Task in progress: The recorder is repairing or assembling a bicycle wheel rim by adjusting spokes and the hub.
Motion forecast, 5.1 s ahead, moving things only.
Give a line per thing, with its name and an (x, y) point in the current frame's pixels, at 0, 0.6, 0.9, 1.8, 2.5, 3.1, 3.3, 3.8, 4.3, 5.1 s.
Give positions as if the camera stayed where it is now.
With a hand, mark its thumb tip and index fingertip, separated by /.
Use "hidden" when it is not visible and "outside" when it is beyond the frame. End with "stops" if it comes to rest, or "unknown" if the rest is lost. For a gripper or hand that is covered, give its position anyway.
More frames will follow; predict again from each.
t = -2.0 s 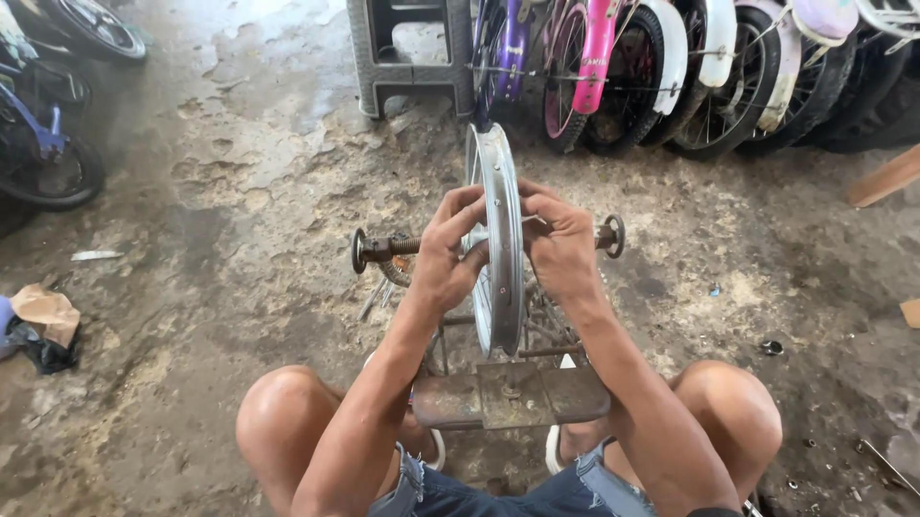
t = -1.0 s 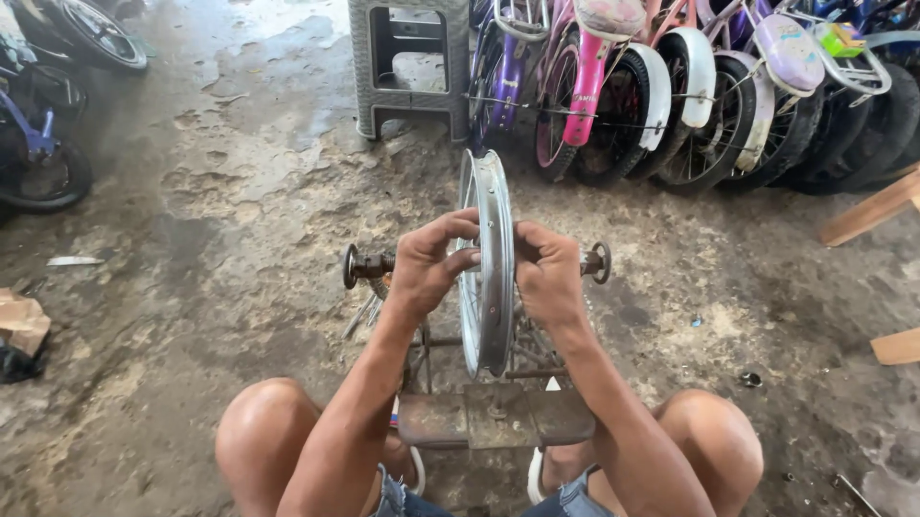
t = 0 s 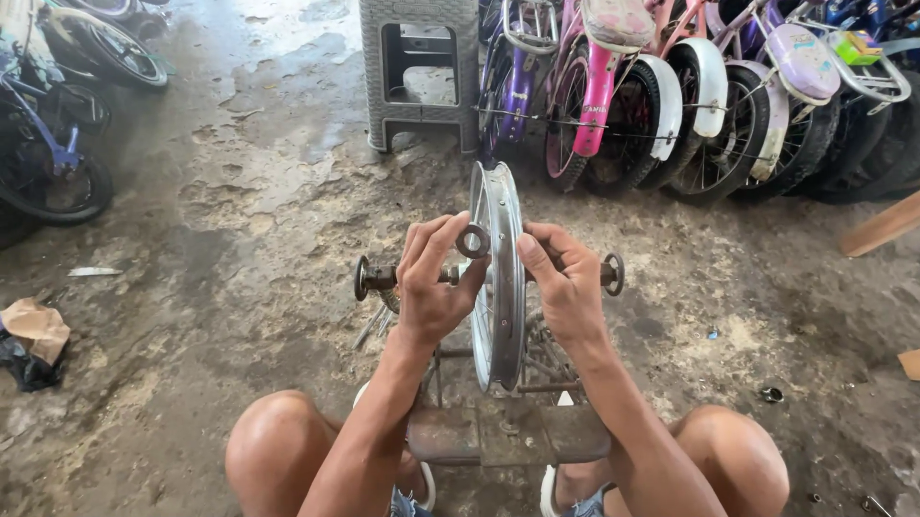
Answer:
round metal spoke wrench: (473, 241) (475, 244) (476, 243) hidden hidden hidden hidden (451, 218) (478, 238) hidden
left hand: (482, 254)/(464, 214) (488, 265)/(470, 219) (487, 264)/(469, 220) (494, 260)/(485, 248) (490, 252)/(486, 232) (496, 240)/(501, 234) (495, 236)/(507, 240) (453, 222)/(462, 234) (487, 253)/(474, 233) (504, 277)/(498, 236)
right hand: (523, 240)/(512, 229) (521, 241)/(512, 230) (521, 242)/(512, 229) (520, 248)/(517, 223) (511, 257)/(520, 272) (517, 259)/(514, 246) (518, 261)/(515, 269) (517, 277)/(528, 296) (522, 270)/(519, 249) (530, 255)/(521, 238)

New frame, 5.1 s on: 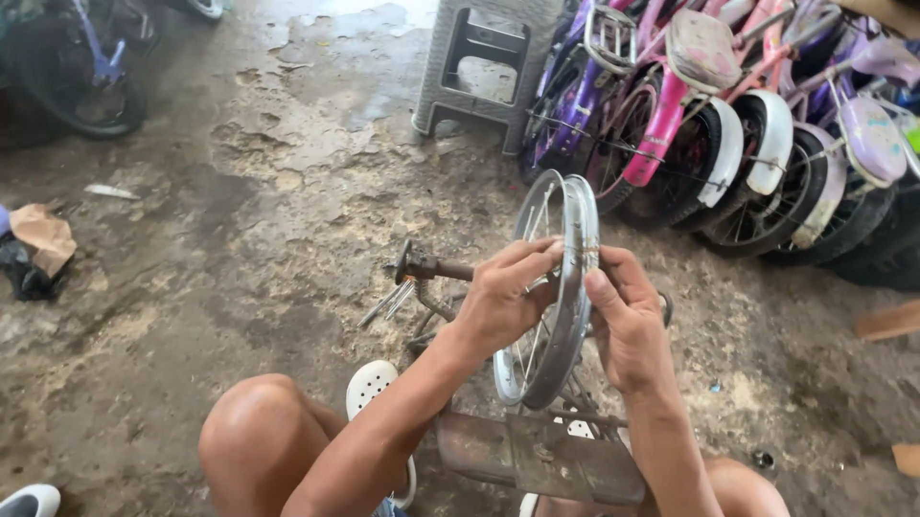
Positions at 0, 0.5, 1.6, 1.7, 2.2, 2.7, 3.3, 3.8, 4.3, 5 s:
round metal spoke wrench: hidden hidden (544, 272) (540, 270) (508, 247) (521, 247) (549, 255) (551, 252) (553, 249) hidden
left hand: (563, 288)/(570, 246) (555, 258)/(560, 242) (541, 283)/(554, 269) (540, 276)/(550, 268) (500, 246)/(509, 223) (543, 263)/(537, 223) (559, 279)/(566, 230) (561, 266)/(572, 238) (563, 270)/(559, 249) (565, 265)/(568, 238)
right hand: (596, 272)/(587, 252) (591, 272)/(585, 288) (592, 277)/(583, 282) (588, 280)/(582, 288) (573, 312)/(569, 317) (597, 256)/(584, 237) (594, 260)/(586, 234) (594, 259)/(573, 240) (598, 260)/(576, 239) (601, 258)/(567, 252)

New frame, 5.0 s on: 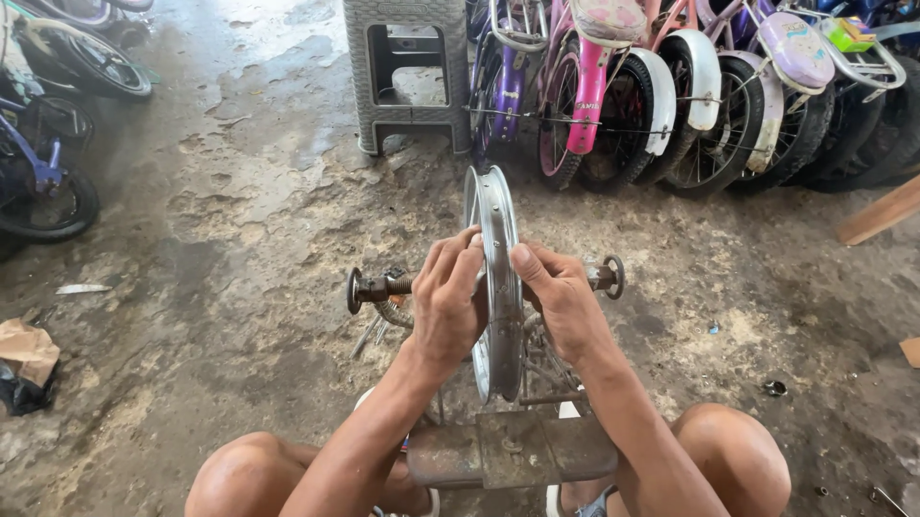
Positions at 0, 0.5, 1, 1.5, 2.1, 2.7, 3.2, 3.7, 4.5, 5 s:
round metal spoke wrench: hidden hidden (469, 257) (464, 245) (442, 235) (441, 235) (440, 237) (438, 239) (472, 257) hidden
left hand: (489, 264)/(481, 239) (483, 261)/(486, 230) (484, 264)/(480, 239) (478, 264)/(472, 252) (450, 248)/(446, 241) (451, 250)/(446, 242) (450, 250)/(444, 243) (456, 252)/(448, 248) (488, 274)/(461, 240) (487, 284)/(488, 246)
right hand: (519, 250)/(492, 251) (513, 250)/(498, 230) (511, 250)/(499, 229) (510, 251)/(500, 231) (508, 250)/(497, 231) (509, 249)/(496, 230) (510, 250)/(503, 232) (505, 285)/(506, 288) (522, 277)/(517, 260) (524, 271)/(509, 252)

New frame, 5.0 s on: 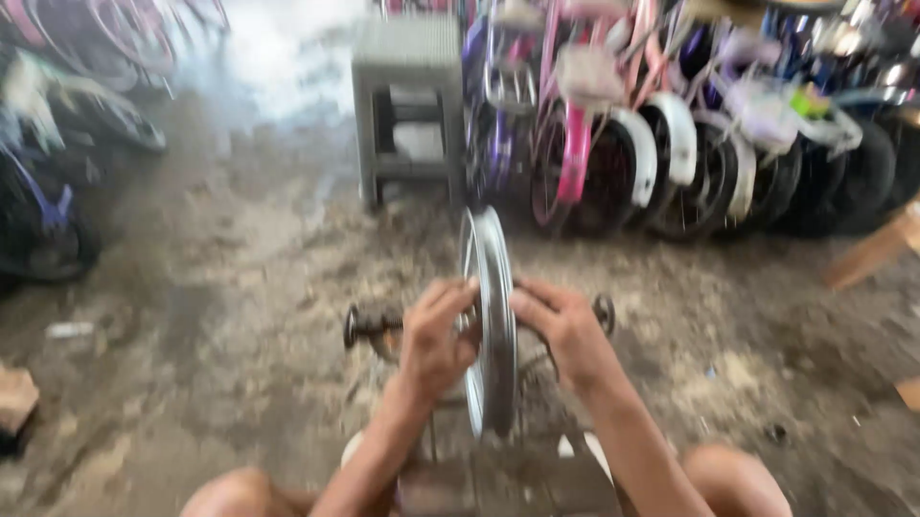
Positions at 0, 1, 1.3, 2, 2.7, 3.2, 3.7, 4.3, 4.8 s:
silver spoked bicycle wheel rim: (490, 320) (477, 325) (481, 321) (487, 329) (481, 324) (475, 333) (483, 330) stops
round metal spoke wrench: hidden hidden hidden hidden hidden (452, 292) (467, 310) stops
left hand: (475, 332)/(476, 297) (458, 291)/(469, 294) (472, 293)/(476, 293) (479, 286)/(496, 285) (471, 289)/(482, 301) (471, 303)/(451, 292) (490, 326)/(464, 288) (486, 331)/(476, 294) (476, 333)/(479, 295)
right hand: (510, 320)/(496, 302) (498, 309)/(497, 319) (501, 301)/(496, 282) (500, 285)/(488, 299) (493, 287)/(485, 287) (491, 372)/(482, 370) (507, 323)/(517, 284) (508, 321)/(501, 286) (499, 325)/(483, 299)

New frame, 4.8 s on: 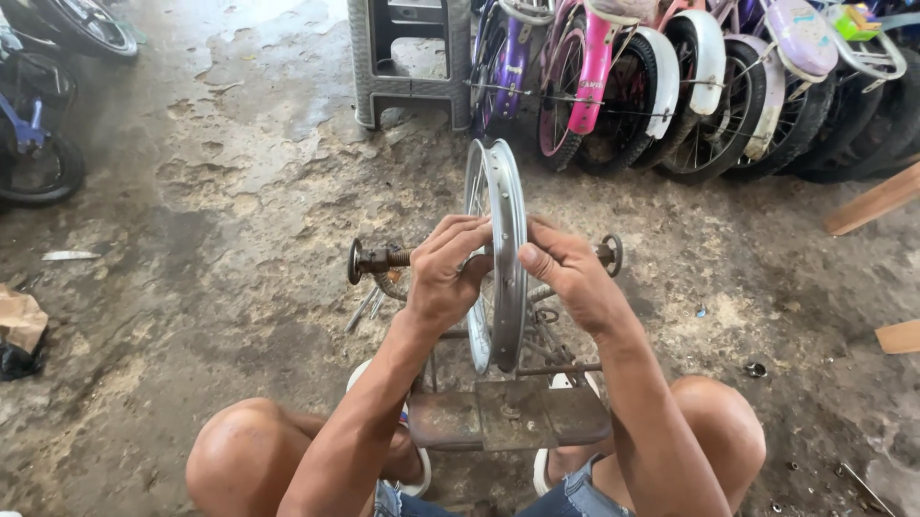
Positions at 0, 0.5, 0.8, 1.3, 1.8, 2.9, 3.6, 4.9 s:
round metal spoke wrench: (485, 243) (486, 239) (487, 237) (473, 220) (464, 214) (490, 231) hidden hidden
left hand: (489, 260)/(497, 219) (500, 238)/(513, 231) (491, 233)/(494, 231) (476, 222)/(478, 225) (476, 227)/(460, 227) (503, 252)/(489, 203) (499, 248)/(499, 204) (500, 222)/(515, 225)
right hand: (518, 251)/(500, 224) (519, 254)/(518, 261) (522, 257)/(514, 244) (517, 275)/(521, 277) (515, 371)/(514, 358) (529, 265)/(520, 252) (530, 256)/(508, 210) (521, 268)/(518, 249)

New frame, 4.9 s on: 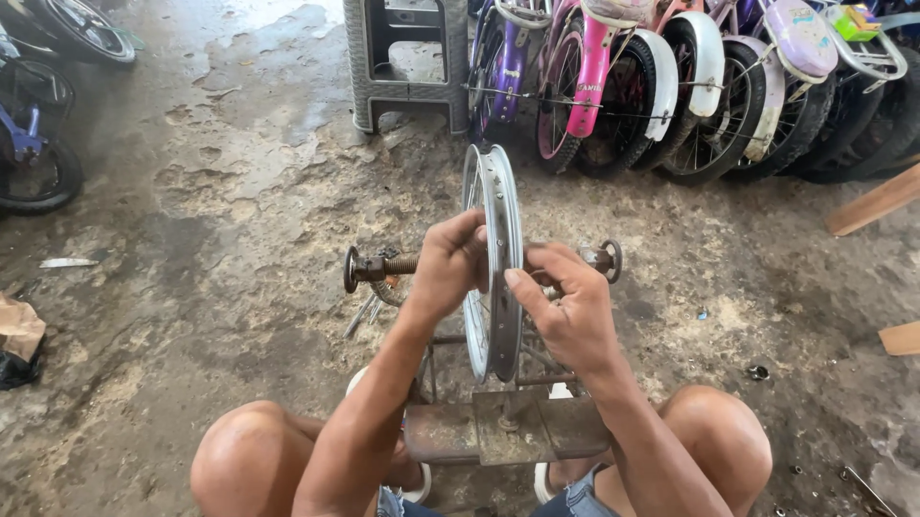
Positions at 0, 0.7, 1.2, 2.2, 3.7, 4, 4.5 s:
left hand: (493, 229)/(509, 232) (493, 237)/(477, 207) (494, 244)/(484, 207) (483, 224)/(494, 223) (489, 250)/(486, 214) (490, 233)/(495, 216) (469, 216)/(483, 222)
right hand: (514, 277)/(511, 258) (510, 252)/(526, 196) (526, 246)/(503, 242) (514, 251)/(509, 240) (512, 278)/(505, 223) (512, 275)/(517, 231) (514, 287)/(521, 291)

